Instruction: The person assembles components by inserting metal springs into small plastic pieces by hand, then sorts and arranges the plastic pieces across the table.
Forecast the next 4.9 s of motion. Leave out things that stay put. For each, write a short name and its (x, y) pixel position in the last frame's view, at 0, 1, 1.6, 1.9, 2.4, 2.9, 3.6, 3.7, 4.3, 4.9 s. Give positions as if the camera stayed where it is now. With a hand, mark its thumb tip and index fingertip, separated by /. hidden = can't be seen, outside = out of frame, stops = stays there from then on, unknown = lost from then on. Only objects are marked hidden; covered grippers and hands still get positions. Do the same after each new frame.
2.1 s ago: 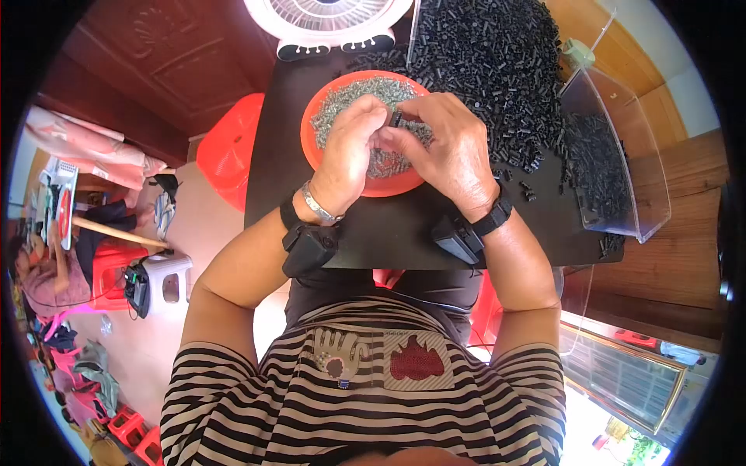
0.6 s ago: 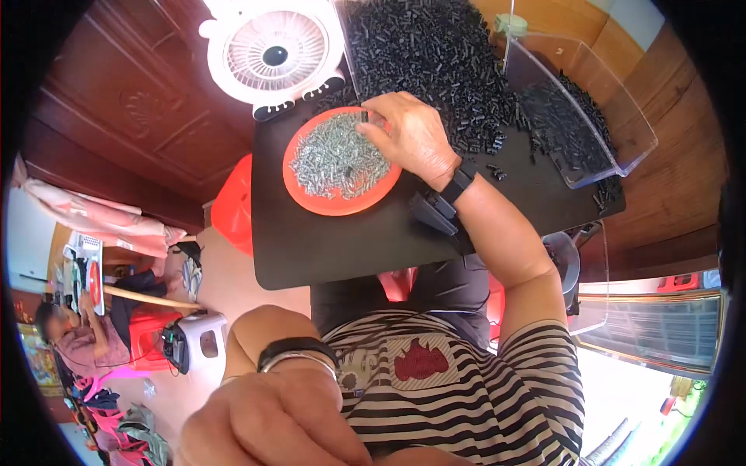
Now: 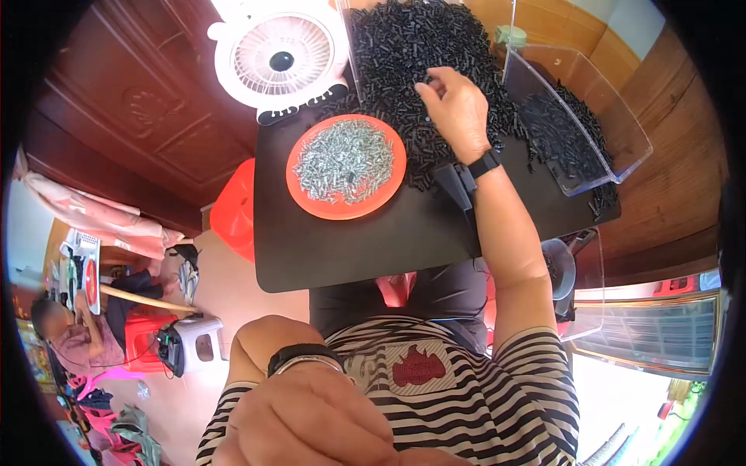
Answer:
left hand: outside (260, 129)/(270, 138) (268, 130)/(276, 139) (273, 131)/(282, 139) (272, 130)/(281, 138) (277, 131)/(287, 139) stops
right hand: (421, 88)/(431, 75) (409, 96)/(410, 90) (472, 66)/(472, 62) (436, 95)/(435, 87) (436, 105)/(436, 101) (452, 107)/(450, 106) (454, 97)/(451, 95) (450, 101)/(446, 97) (438, 115)/(440, 113) (435, 104)/(437, 100)

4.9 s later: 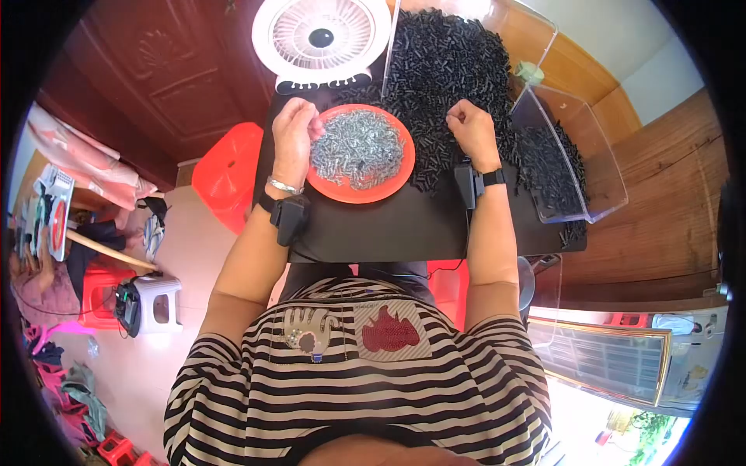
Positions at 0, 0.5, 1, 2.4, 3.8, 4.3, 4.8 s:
right hand: (451, 117)/(453, 115) (451, 127)/(447, 121) (451, 130)/(450, 126) (490, 92)/(489, 85) (482, 176)/(480, 170) (467, 180)/(471, 171) (461, 177)/(465, 170)

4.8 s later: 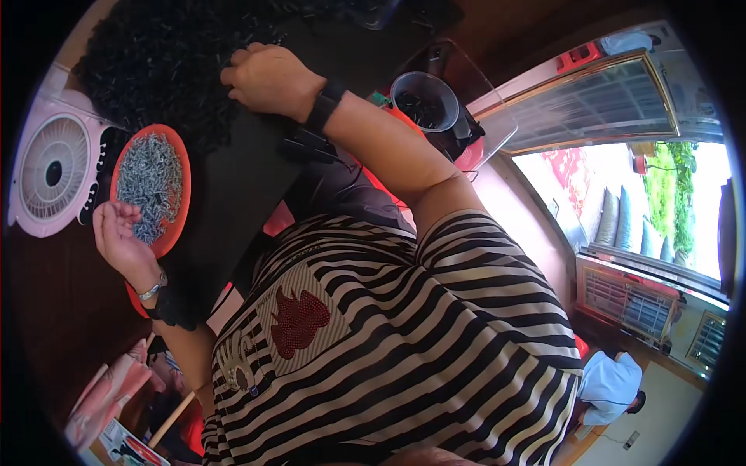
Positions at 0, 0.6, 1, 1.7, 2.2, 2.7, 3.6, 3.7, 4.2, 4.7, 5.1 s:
small black plastic piece: hidden hidden (233, 83) (144, 180) (120, 198) (99, 208) (101, 207) (103, 209) (118, 195) (127, 190) (127, 191)
left hand: (107, 205)/(116, 203) (111, 203)/(123, 204) (110, 204)/(123, 208) (118, 203)/(142, 200) (114, 205)/(134, 202) (96, 216)/(108, 208) (98, 215)/(112, 209) (98, 215)/(114, 209) (112, 202)/(129, 202) (121, 196)/(136, 197) (121, 197)/(138, 199)
right hand: (236, 93)/(235, 82) (235, 91)/(228, 80) (237, 88)/(234, 79) (151, 178)/(141, 172) (125, 195)/(115, 194) (162, 206)/(158, 201) (157, 194)/(155, 190) (158, 193)/(154, 191) (129, 168)/(128, 168) (129, 176)/(129, 173) (130, 178)/(132, 174)

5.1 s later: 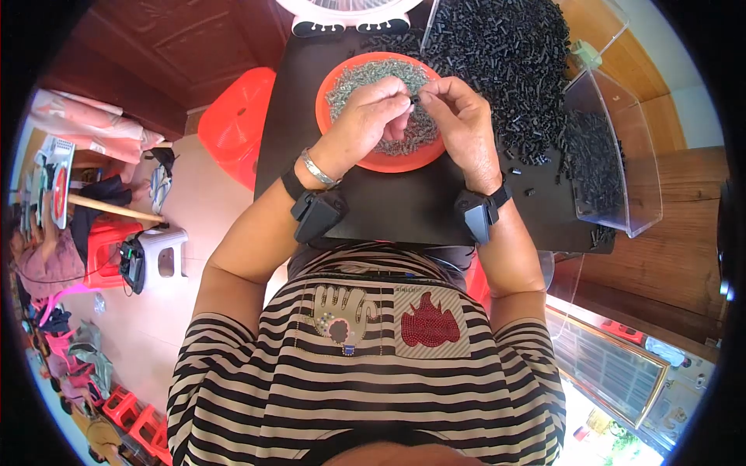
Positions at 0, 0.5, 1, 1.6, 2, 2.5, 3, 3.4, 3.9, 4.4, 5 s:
small black plastic piece: (414, 99) (415, 101) (411, 96) (407, 92) (400, 87) (407, 92) (414, 98) (421, 104) (420, 105) (423, 109) (416, 99)
small black plastic piece: hidden hidden hidden hidden hidden hidden (495, 139) (438, 95) (430, 100) (430, 103) (422, 95)
left hand: (407, 95)/(407, 112) (410, 98)/(407, 111) (403, 90)/(406, 108) (400, 88)/(405, 100) (392, 81)/(399, 95) (401, 89)/(404, 104) (409, 95)/(411, 112) (415, 100)/(417, 120) (413, 99)/(411, 122) (418, 108)/(414, 118) (410, 96)/(417, 109)
right hand: (422, 95)/(422, 94) (425, 92)/(427, 91) (419, 97)/(419, 91) (413, 107)/(416, 88) (535, 135)/(536, 125) (499, 168)/(501, 161) (495, 143)/(495, 134) (447, 93)/(438, 82) (437, 100)/(432, 87) (435, 104)/(430, 94) (414, 112)/(420, 89)

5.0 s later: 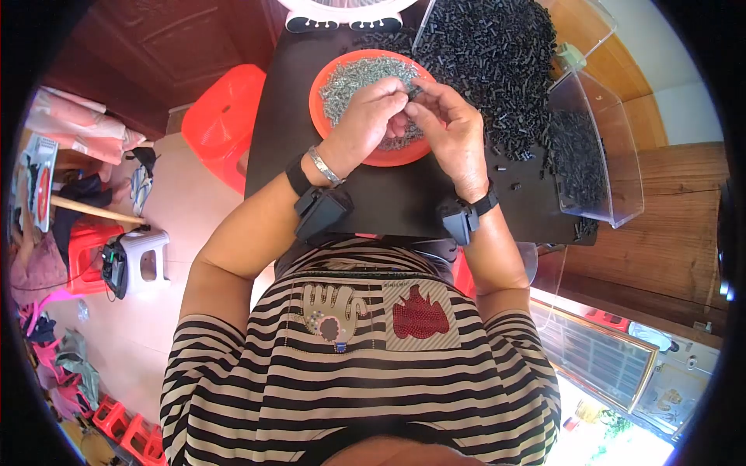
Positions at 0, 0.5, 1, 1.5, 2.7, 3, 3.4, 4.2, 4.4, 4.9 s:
small black plastic piece: hidden hidden hidden (507, 173) (462, 128) (430, 122) (416, 102) (399, 79) (402, 83) (410, 91)
left hand: (405, 92)/(411, 105) (405, 101)/(402, 110) (409, 97)/(413, 111) (412, 100)/(410, 111) (418, 105)/(416, 117) (416, 101)/(414, 120) (410, 94)/(411, 114) (395, 81)/(397, 97) (397, 84)/(398, 99) (403, 93)/(403, 107)
right hand: (408, 108)/(414, 85) (403, 115)/(412, 90) (422, 114)/(431, 93) (630, 146)/(649, 141) (465, 135)/(459, 113) (437, 127)/(430, 115) (420, 103)/(416, 92) (414, 108)/(418, 104) (410, 112)/(414, 107) (417, 103)/(417, 102)

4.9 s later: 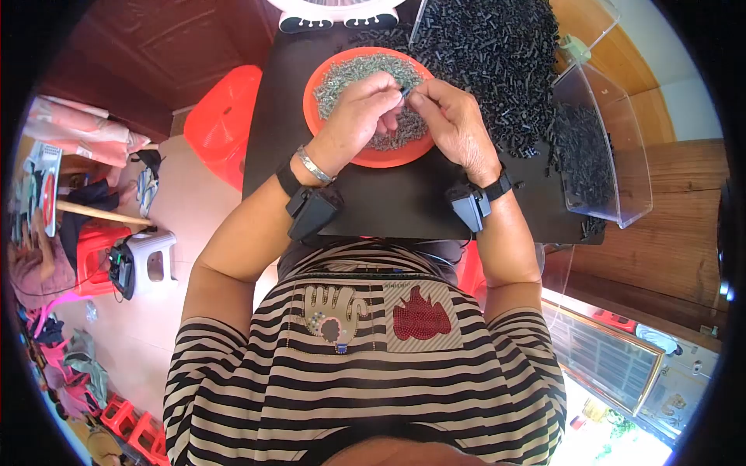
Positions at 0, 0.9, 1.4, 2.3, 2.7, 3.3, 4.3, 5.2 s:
right hand: (414, 101)/(413, 100) (422, 95)/(416, 89) (421, 99)/(420, 92) (410, 105)/(412, 94) (396, 115)/(405, 92) (403, 110)/(409, 92) (407, 99)/(411, 93) (401, 106)/(408, 100)

